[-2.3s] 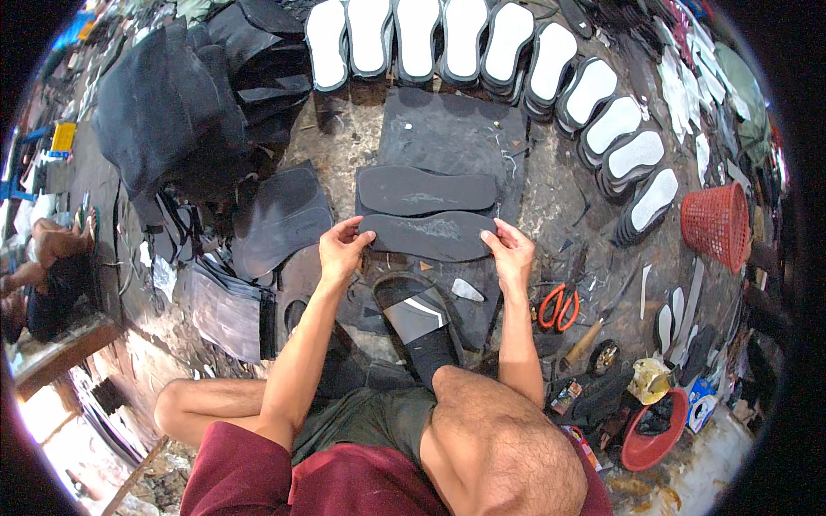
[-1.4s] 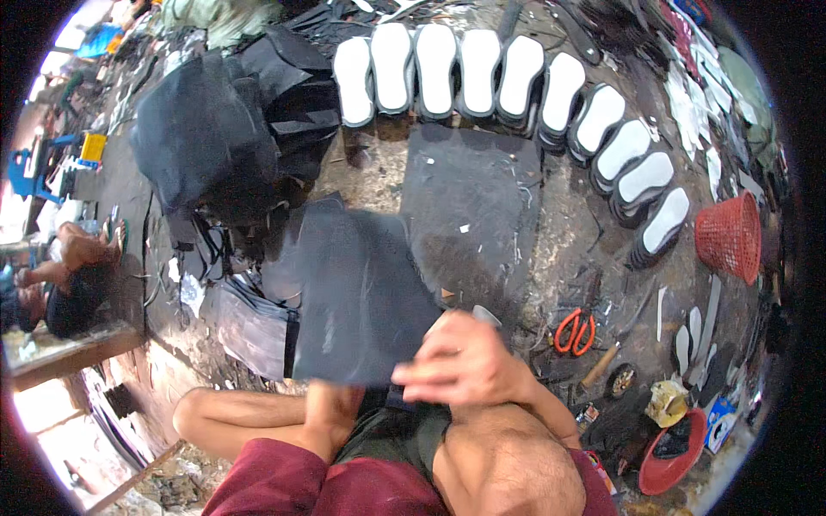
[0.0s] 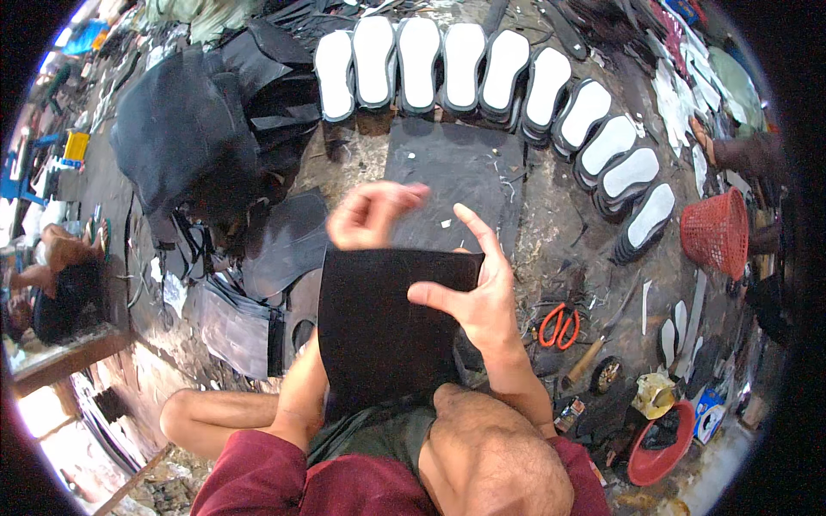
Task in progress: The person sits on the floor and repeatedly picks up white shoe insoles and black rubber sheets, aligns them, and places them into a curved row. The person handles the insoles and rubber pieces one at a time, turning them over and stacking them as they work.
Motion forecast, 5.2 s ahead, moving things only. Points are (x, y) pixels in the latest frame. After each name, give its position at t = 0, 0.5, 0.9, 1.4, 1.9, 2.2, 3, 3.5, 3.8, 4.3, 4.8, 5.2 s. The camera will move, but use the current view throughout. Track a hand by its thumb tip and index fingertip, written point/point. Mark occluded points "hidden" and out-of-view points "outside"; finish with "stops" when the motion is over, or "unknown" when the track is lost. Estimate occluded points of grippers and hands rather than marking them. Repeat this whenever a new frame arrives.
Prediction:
black rubber sheet: (390, 325) (416, 303) (399, 301) (190, 85) stops
black rubber sheet: (284, 243) (284, 243) (284, 243) (294, 238) (370, 229) (461, 222) stops
white-faced dark insole: hidden hidden hidden hidden hidden hidden hidden hidden (667, 158) (677, 167) (739, 142) (487, 162)
white-faced dark insole: (629, 172) (629, 172) (629, 172) (629, 172) (629, 172) (629, 172) (644, 169) (635, 166) (679, 153) (686, 161) (750, 141) (520, 159)
left hand: (385, 187)/(398, 184) (404, 238)/(406, 231) (369, 213)/(371, 223) (242, 237)/(233, 236) (421, 292)/(413, 251) (401, 276)/(396, 256) (489, 261)/(498, 233) (577, 231)/(594, 202) (567, 230)/(592, 204) (578, 224)/(591, 195) (614, 202)/(604, 170) (487, 216)/(493, 181)
right hand: (414, 296)/(460, 206) (432, 254)/(426, 232) (433, 260)/(426, 215) (476, 231)/(484, 207) (415, 245)/(419, 221) (550, 240)/(569, 228) (621, 186)/(631, 155) (596, 190)/(610, 158) (670, 168)/(679, 148) (687, 166)/(697, 162) (737, 161)/(752, 154) (492, 269)/(518, 225)

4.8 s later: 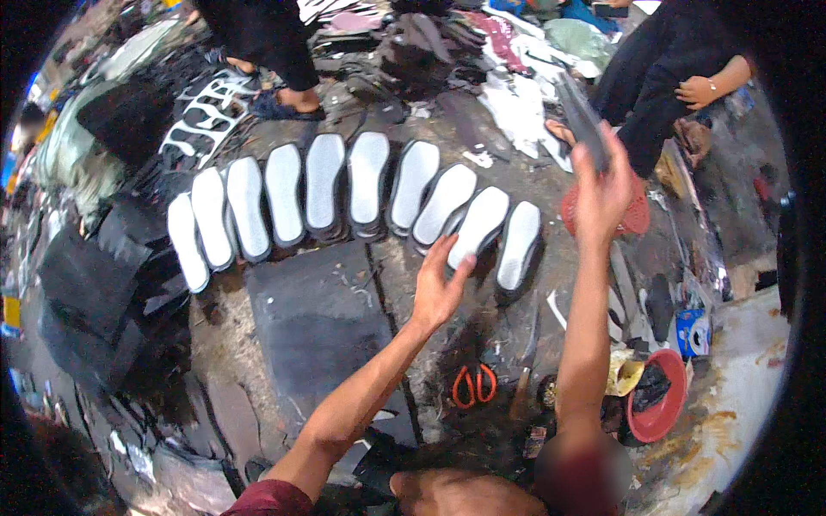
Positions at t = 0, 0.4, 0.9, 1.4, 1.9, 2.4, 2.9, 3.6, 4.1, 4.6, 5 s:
black rubber sheet: (323, 348) (323, 348) (323, 348) (323, 348) (323, 348) (325, 349) (272, 394) (272, 394) (272, 394) (313, 360) (322, 364)
white-faced dark insole: (580, 125) (306, 305) (294, 362) (283, 388) (363, 433) (488, 309) (380, 326) (342, 368) (350, 369) (359, 368) (348, 358)
white-faced dark insole: (587, 121) (313, 310) (377, 285) (433, 389) stops
left hand: (469, 261)/(451, 233) (313, 364)/(326, 314) (271, 414)/(297, 381) (299, 444)/(299, 418) (328, 460)/(352, 434) (331, 359)/(335, 344) (316, 347)/(315, 318) (285, 380)/(277, 372) (305, 384)/(299, 363) (327, 390)/(331, 370) (303, 387)/(318, 368)
right hand: (583, 149)/(601, 127) (345, 397)/(345, 359) (463, 263)/(460, 249) (427, 433)/(425, 414) (412, 435)/(383, 399) (532, 327)/(535, 319) (441, 315)/(444, 310) (378, 366)/(383, 344) (379, 366)/(384, 345) (378, 368)/(384, 351) (419, 366)/(437, 343)

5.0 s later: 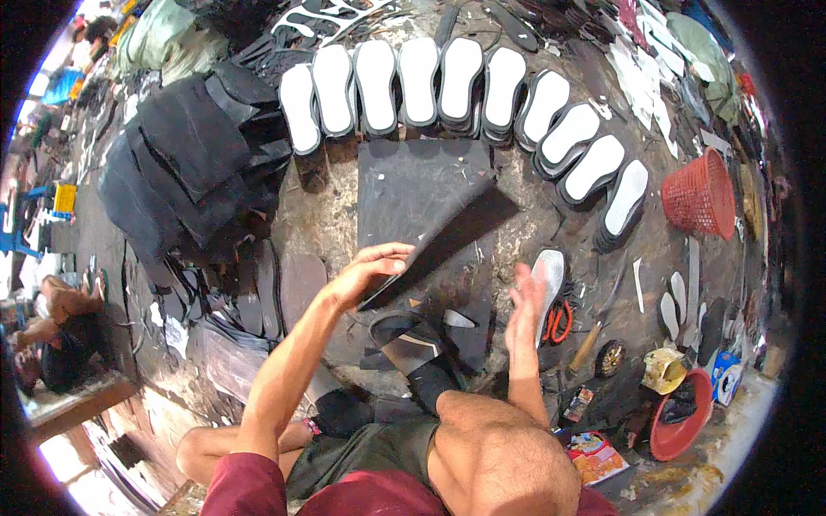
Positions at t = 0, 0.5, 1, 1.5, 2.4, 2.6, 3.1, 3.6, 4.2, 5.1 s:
black rubber sheet: (441, 239) (427, 209) (417, 249) (417, 249) (417, 249) (417, 246) (354, 286) (320, 335) (338, 351) (375, 298)
white-faced dark insole: (438, 259) (428, 242) (418, 225) (418, 225) (418, 225) (418, 225) hidden hidden hidden hidden
white-faced dark insole: (547, 286) (547, 286) (547, 286) (480, 265) (416, 269) (416, 268) hidden hidden hidden hidden
left hand: (402, 266)/(419, 254) (399, 256)/(413, 236) (436, 282)/(433, 258) (428, 285)/(412, 265) (364, 266)/(354, 248) (366, 267)/(361, 249) (335, 254)/(348, 241) (300, 220)/(336, 220) (309, 231)/(401, 190) (313, 244)/(318, 234)
right hand: (518, 277)/(536, 263) (476, 238)/(542, 197) (514, 240)/(551, 225) (542, 259)/(548, 231) (464, 270)/(480, 258) (469, 270)/(500, 254) (406, 372)/(396, 349) (400, 312)/(398, 285) (400, 307)/(450, 228) (425, 238)/(422, 224)

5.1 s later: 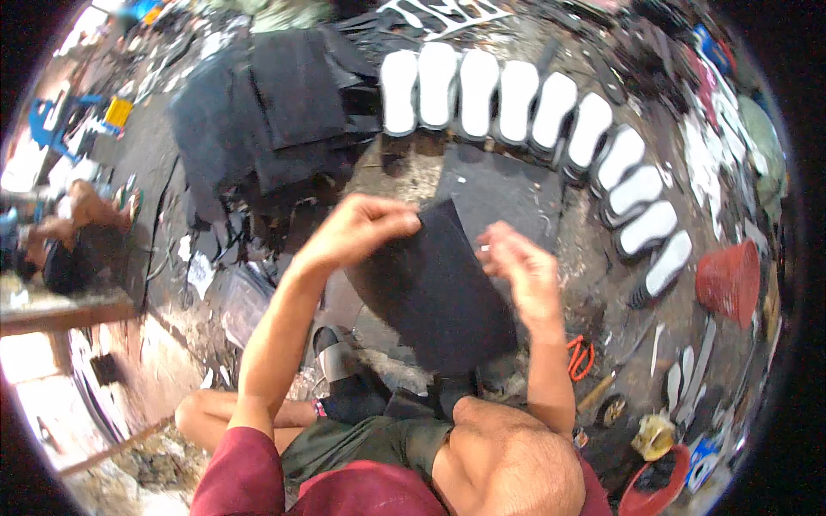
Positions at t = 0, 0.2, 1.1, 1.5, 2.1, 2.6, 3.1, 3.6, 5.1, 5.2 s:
black rubber sheet: (436, 290) (333, 135) (238, 88) stops
black rubber sheet: hidden hidden (280, 309) (430, 283) (511, 267) (484, 257) stops
white-faced dark insole: (667, 262) (667, 262) (667, 262) (667, 262) (667, 262) (667, 262) (663, 276) (663, 276) (551, 289) (533, 272)
white-faced dark insole: hidden hidden hidden hidden hidden hidden hidden hidden (534, 290) (517, 274)
left hand: (403, 221)/(406, 213) (231, 126)/(245, 123) (238, 315)/(231, 321) (442, 352)/(437, 341) (480, 340)/(486, 274) (464, 229)/(478, 198) (591, 327)/(609, 306) (605, 324)/(633, 292) (522, 336)/(512, 291) (513, 325)/(502, 282)
right hand: (504, 248)/(502, 234) (599, 227)/(600, 211) (484, 271)/(486, 258) (443, 293)/(432, 268) (565, 286)/(579, 250) (638, 269)/(674, 274) (622, 293)/(661, 274) (640, 286)/(658, 269) (536, 345)/(555, 323) (526, 344)/(538, 323)

